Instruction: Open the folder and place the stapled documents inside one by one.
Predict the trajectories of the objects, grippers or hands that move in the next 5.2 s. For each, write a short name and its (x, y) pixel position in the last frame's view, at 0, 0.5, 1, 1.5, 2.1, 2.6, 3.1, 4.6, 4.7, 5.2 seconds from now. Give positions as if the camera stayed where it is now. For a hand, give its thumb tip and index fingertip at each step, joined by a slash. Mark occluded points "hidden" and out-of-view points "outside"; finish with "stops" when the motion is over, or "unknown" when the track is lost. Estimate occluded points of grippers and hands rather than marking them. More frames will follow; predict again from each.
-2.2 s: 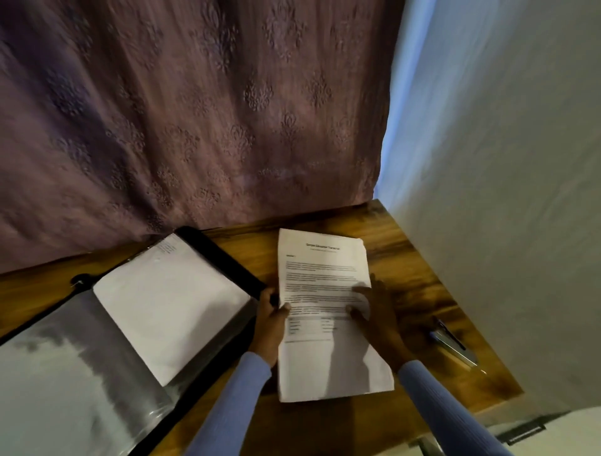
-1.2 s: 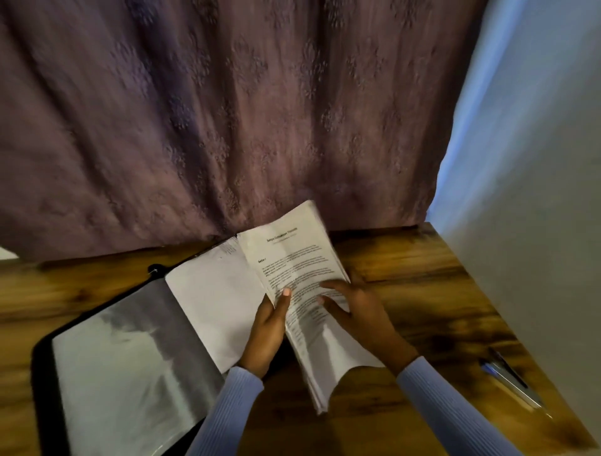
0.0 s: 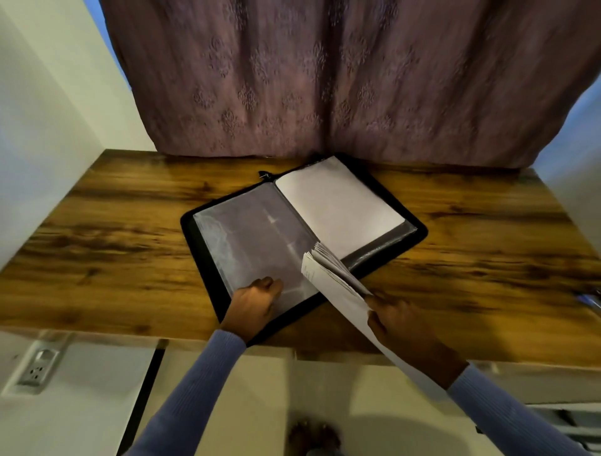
stack of stapled printed documents: (362, 315) (358, 328) (336, 319) (335, 338) (327, 337) (316, 327) (312, 316) (281, 272) (282, 274) (267, 252)
left hand: (265, 317)/(272, 300) (267, 297)/(275, 271) (271, 303)/(290, 270) (290, 296)/(286, 274) (270, 307)/(265, 307) (252, 320)/(256, 317) (252, 312)/(255, 308) (250, 312)/(245, 307) (248, 312)/(245, 307) (245, 308)/(245, 304)
right hand: (369, 321)/(365, 313) (370, 345)/(363, 332) (346, 335)/(333, 321) (337, 298)/(330, 280) (346, 294)/(346, 279) (340, 291)/(344, 286) (348, 304)/(354, 298) (315, 317)/(318, 312) (315, 321)/(314, 319) (299, 294)/(303, 298)

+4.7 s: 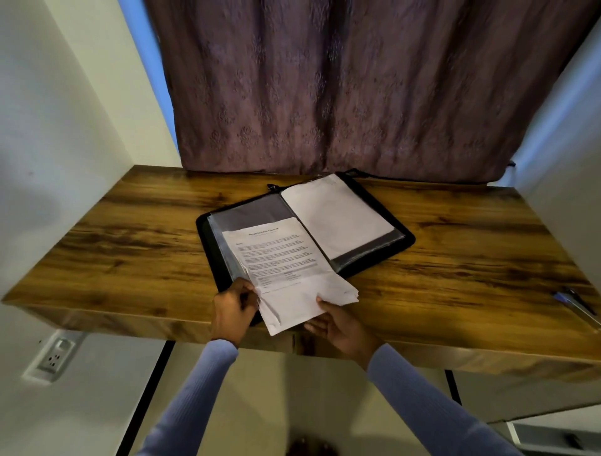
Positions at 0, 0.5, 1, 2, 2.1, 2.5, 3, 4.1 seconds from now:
stack of stapled printed documents: (285, 269) (272, 250) (266, 237) (306, 206) (322, 200) (339, 210) (357, 216) (327, 170)
black zip folder: (304, 238) (304, 238) (304, 238) (304, 238) (304, 238) (298, 246) (314, 244) (309, 221)
left hand: (254, 292)/(252, 288) (251, 289)/(252, 286) (255, 292)/(257, 289) (312, 226)/(308, 214) (320, 231)/(319, 225) (348, 240)/(335, 223) (363, 248)/(342, 235) (324, 192)/(328, 190)
right hand: (312, 304)/(311, 303) (299, 282)/(302, 284) (287, 273)/(288, 269) (340, 212)/(338, 207) (367, 211)/(370, 203) (403, 237)/(404, 232) (415, 257)/(413, 254) (344, 179)/(346, 177)

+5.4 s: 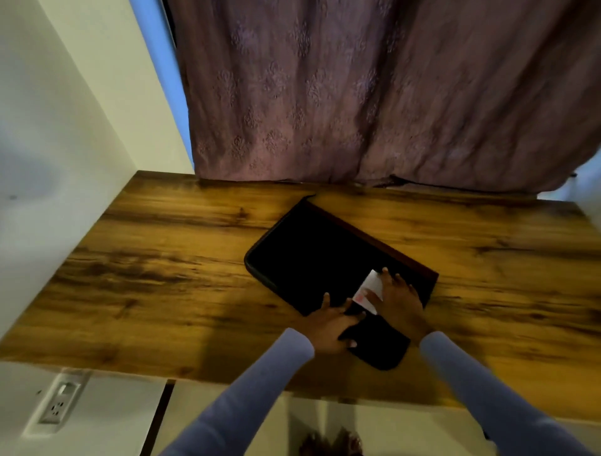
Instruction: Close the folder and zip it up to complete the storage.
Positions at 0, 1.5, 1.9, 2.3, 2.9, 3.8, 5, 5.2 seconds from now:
black zip folder: (338, 277) (365, 266) (364, 263) (362, 262) (363, 265) (367, 269) (362, 264) (363, 264)
left hand: (354, 340)/(365, 308) (262, 232)/(265, 233) (268, 238)/(269, 240) (272, 296)/(279, 287) (275, 299)/(279, 291) (287, 319)/(293, 323) (413, 333)/(410, 293) (415, 328)/(415, 301)
right hand: (365, 289)/(380, 265) (263, 227)/(275, 229) (266, 222)/(274, 226) (277, 222)/(282, 217) (310, 324)/(309, 291) (307, 348)/(302, 332) (436, 325)/(436, 322) (441, 320)/(440, 319)

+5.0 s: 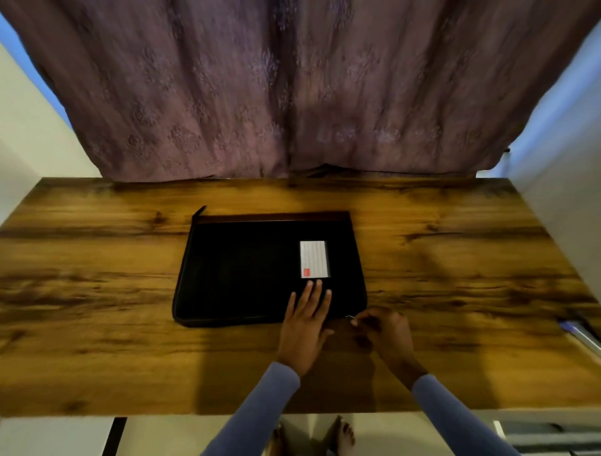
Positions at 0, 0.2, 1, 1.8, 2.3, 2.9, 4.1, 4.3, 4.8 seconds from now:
black zip folder: (270, 269) (271, 269) (275, 269) (281, 261) (292, 269) (308, 279) stops
small blue and metal stapler: (582, 336) (582, 336) (582, 336) (582, 336) (582, 336) (582, 336) outside (557, 315) (412, 264)
left hand: (332, 334)/(327, 292) (337, 327)/(339, 299) (345, 313)/(350, 286) (310, 309)/(292, 270) (313, 312)/(300, 259) (353, 309)/(312, 270) (490, 317)/(479, 288) (459, 305)/(447, 282) (373, 302)/(352, 268)
right hand: (354, 324)/(353, 321) (359, 319)/(358, 318) (359, 224)/(359, 226) (360, 252)/(371, 249) (315, 282)/(347, 258) (339, 276)/(356, 250) (569, 336)/(589, 319) (533, 320)/(541, 300) (399, 267)/(409, 251)

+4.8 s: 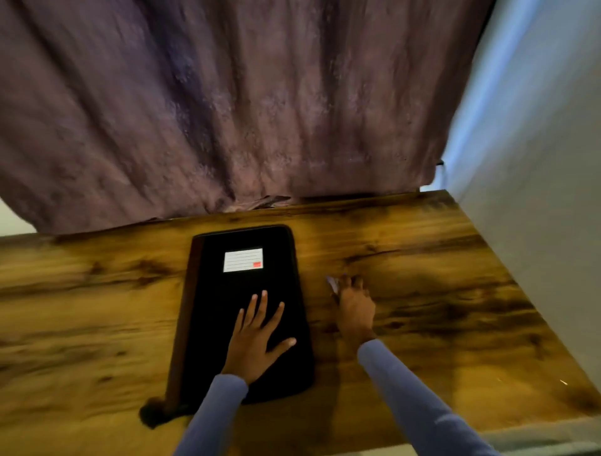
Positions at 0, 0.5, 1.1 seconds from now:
right hand: (333, 294)/(344, 276) (330, 297)/(346, 286) (332, 298)/(354, 287)

